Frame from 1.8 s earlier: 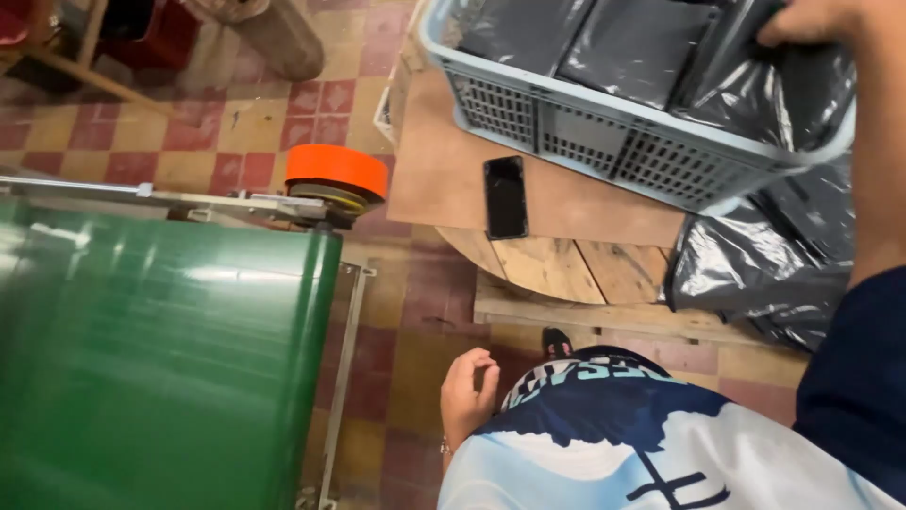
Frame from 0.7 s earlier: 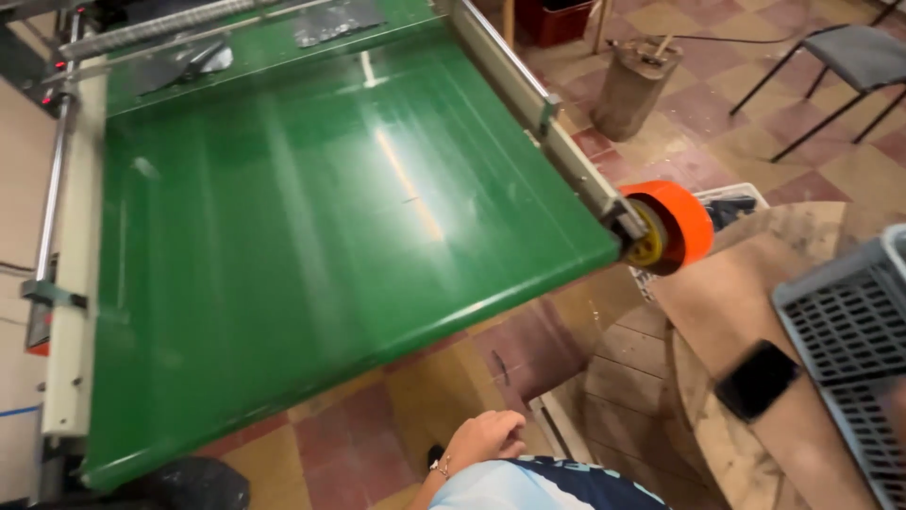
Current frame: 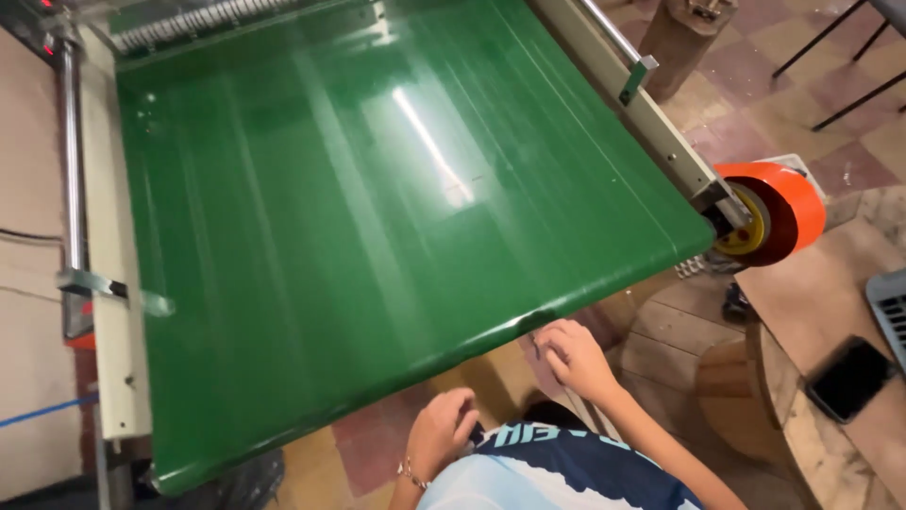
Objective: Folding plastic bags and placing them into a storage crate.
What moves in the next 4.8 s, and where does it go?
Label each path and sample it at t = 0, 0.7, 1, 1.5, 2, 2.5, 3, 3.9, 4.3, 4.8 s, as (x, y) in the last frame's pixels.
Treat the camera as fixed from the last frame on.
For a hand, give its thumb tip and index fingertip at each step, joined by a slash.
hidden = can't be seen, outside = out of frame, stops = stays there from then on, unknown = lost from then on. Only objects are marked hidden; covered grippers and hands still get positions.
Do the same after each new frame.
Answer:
dark gray plastic bag: outside outside outside outside (507, 211) (506, 219) (495, 220) (477, 211) (472, 208) (482, 236)
left hand: (474, 412)/(474, 400) (503, 342)/(497, 332) (521, 333)/(514, 318) (533, 343)/(525, 310) (532, 340)/(531, 292) (512, 337)/(515, 327) (432, 206)/(429, 199) (418, 180)/(398, 158) (450, 182)/(455, 191) (391, 232)/(418, 232)
right hand: (550, 350)/(540, 346) (584, 248)/(580, 245) (593, 241)/(589, 238) (589, 239)/(595, 221) (597, 254)/(631, 234) (633, 256)/(632, 231) (568, 206)/(581, 189) (506, 153)/(507, 124) (503, 147)/(501, 132) (547, 224)/(545, 223)

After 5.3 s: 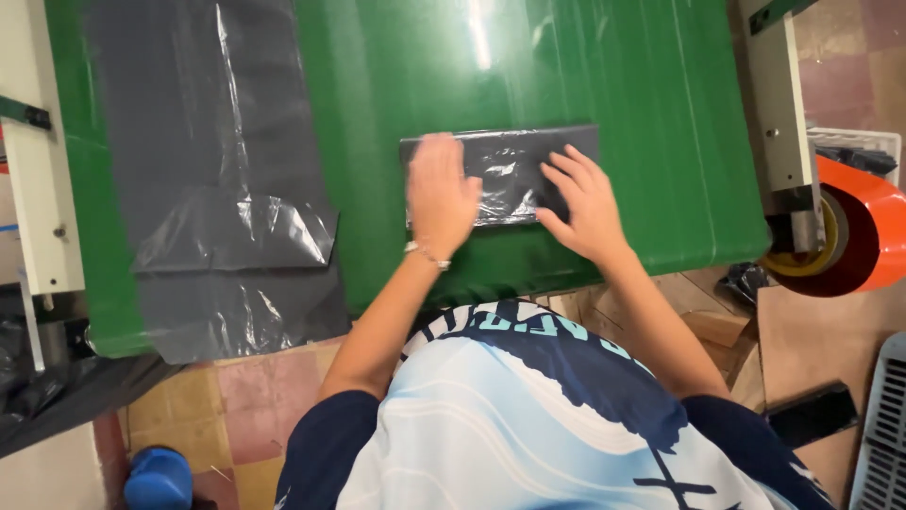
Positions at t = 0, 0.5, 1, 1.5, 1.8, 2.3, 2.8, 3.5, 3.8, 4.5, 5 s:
dark gray plastic bag: (503, 176) (502, 174) (521, 182) (549, 184) (538, 179) stops
dark gray plastic bag: (219, 170) (219, 170) (219, 170) (219, 170) (237, 212) (215, 215) (219, 225) (210, 193) (206, 186) (231, 84) (217, 73)
left hand: (472, 179)/(453, 140) (464, 231)/(449, 179) (504, 226)/(497, 233) (507, 164)/(490, 157) (280, 178)/(292, 165) (197, 276)/(200, 282) (219, 338)/(189, 334) (274, 232)/(234, 177) (287, 253)/(274, 201) (101, 89)/(129, 108) (134, 82)/(89, 55)
right hand: (533, 207)/(542, 170) (549, 174)/(576, 125) (496, 253)/(487, 239) (571, 223)/(568, 211) (544, 243)/(546, 235) (301, 272)/(286, 220) (318, 279)/(295, 289) (323, 324)/(274, 297) (269, 308)/(267, 301) outside/(276, 2) (264, 5)/outside

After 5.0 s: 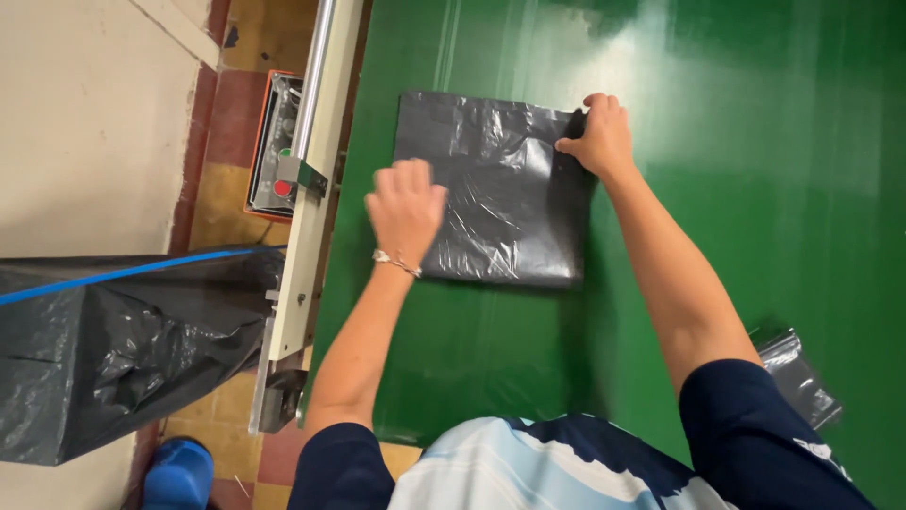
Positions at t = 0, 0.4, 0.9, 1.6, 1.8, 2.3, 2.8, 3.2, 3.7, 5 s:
dark gray plastic bag: (491, 190) (485, 201) (481, 251) (520, 300) (520, 307) (541, 293) (726, 399) (831, 431) (808, 402) outside
left hand: (440, 195)/(423, 170) (411, 158)/(462, 174) (405, 228)/(377, 199) (487, 354)/(471, 353) (478, 275)/(489, 309) (511, 263)/(482, 258) (682, 367)/(663, 353) (785, 373)/(759, 361) (769, 354)/(743, 322) outside
right hand: (562, 147)/(588, 110) (556, 174)/(561, 151) (560, 277)/(548, 272) (469, 364)/(468, 340) (512, 356)/(507, 345) (548, 298)/(542, 294) (689, 385)/(721, 369) (822, 445)/(885, 437) (825, 436)/(859, 414) outside

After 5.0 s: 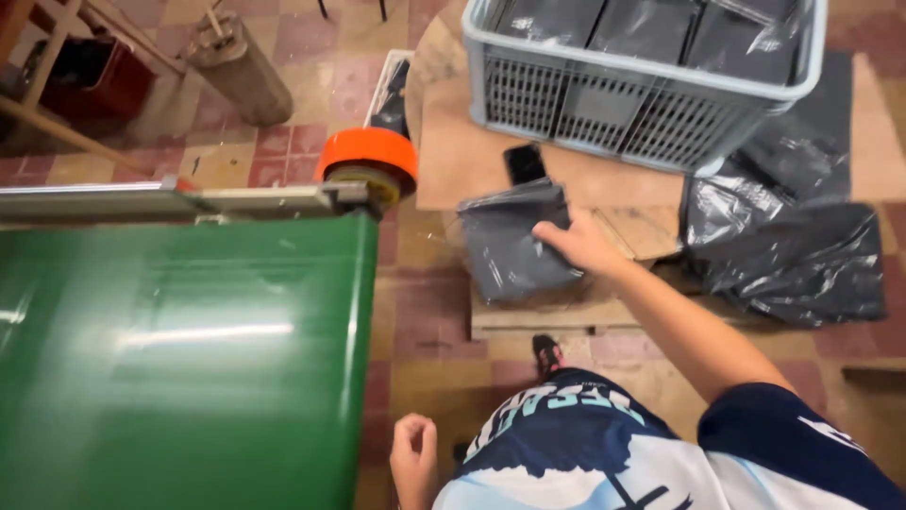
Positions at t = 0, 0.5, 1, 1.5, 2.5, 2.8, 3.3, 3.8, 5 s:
dark gray plastic bag: (518, 244) outside (645, 28) (640, 38) hidden hidden hidden hidden hidden
dark gray plastic bag: hidden hidden hidden hidden hidden hidden (12, 442) (169, 411) (195, 411)
left hand: (429, 426)/(428, 425) (512, 344)/(509, 341) (525, 339)/(522, 338) (540, 308)/(540, 310) (433, 503)/(435, 500) outside outside (360, 463)/(314, 455) (304, 475)/(305, 479)
right hand: (538, 226)/(539, 212) outside outside (605, 47)/(599, 8) (365, 315)/(359, 313) (308, 429)/(293, 422) (315, 368)/(301, 345) (304, 326)/(302, 291) (289, 326)/(276, 324)

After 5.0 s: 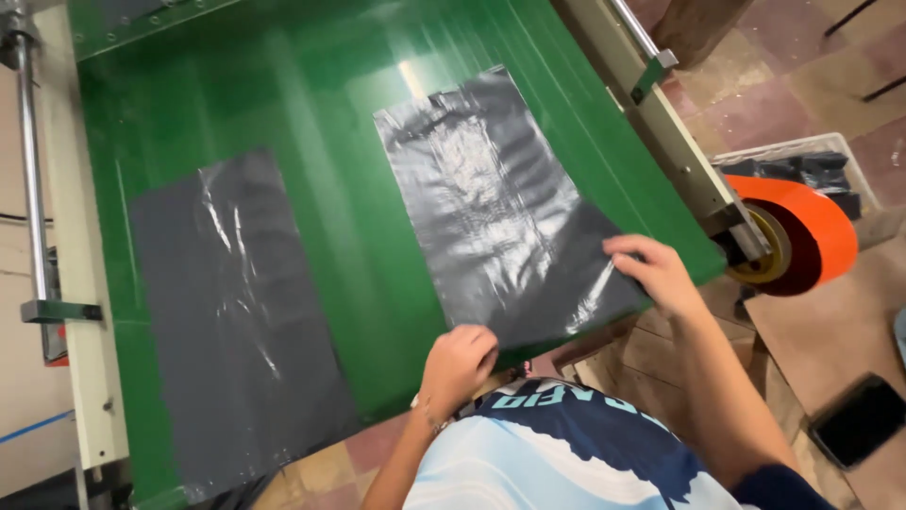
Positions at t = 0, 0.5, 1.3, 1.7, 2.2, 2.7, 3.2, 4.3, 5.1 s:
dark gray plastic bag: (503, 220) (504, 234) (495, 227) (497, 256) (509, 267) (497, 273) (517, 279) (524, 265) (524, 265)
dark gray plastic bag: (238, 323) (238, 323) (238, 323) (238, 323) (238, 323) (238, 323) (238, 323) (256, 346) (228, 310)
left hand: (494, 348)/(491, 350) (426, 212)/(418, 209) (484, 217)/(473, 206) (385, 246)/(429, 240) (462, 282)/(436, 254) (469, 332)/(454, 295) (497, 267)/(507, 295) (348, 451)/(310, 391) (200, 353)/(223, 347)
right hand: (617, 262)/(611, 247) (591, 162)/(558, 179) (517, 166)/(517, 156) (566, 241)/(557, 241) (554, 288)/(551, 268) (535, 272)/(549, 228) (521, 332)/(504, 325) (377, 378)/(364, 369) (311, 377)/(289, 378)

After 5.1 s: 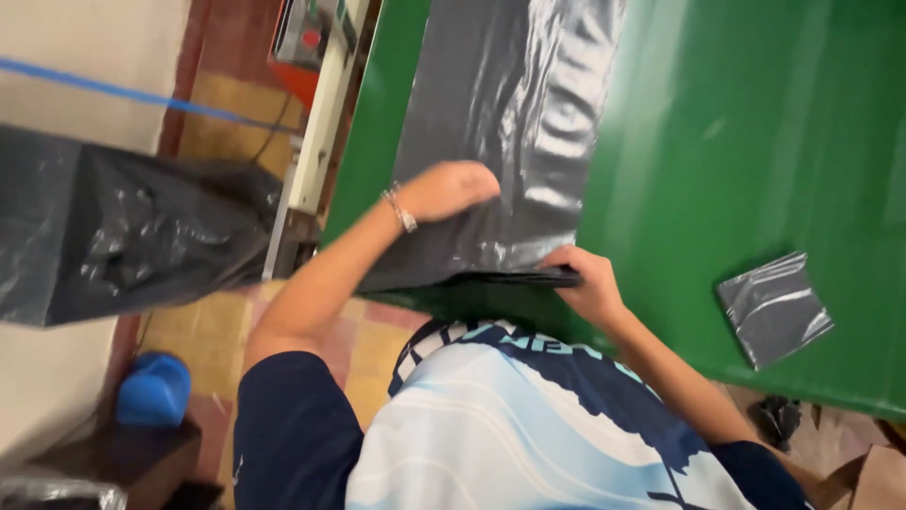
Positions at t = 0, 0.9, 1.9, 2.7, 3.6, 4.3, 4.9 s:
dark gray plastic bag: (495, 149) (516, 78) (505, 114) (512, 136) (518, 149) (754, 298) (714, 293)
left hand: (495, 188)/(498, 192) (447, 32)/(432, 19) (408, 19)/(422, 42) (475, 199)/(467, 192) (536, 134)/(528, 121) (796, 277)/(774, 268) (779, 284)/(765, 249)
right hand: (552, 276)/(544, 265) (597, 6)/outside (578, 136)/(577, 133) (477, 196)/(473, 167) (572, 169)/(560, 172) (830, 334)/(890, 341) (791, 324)/(863, 316)

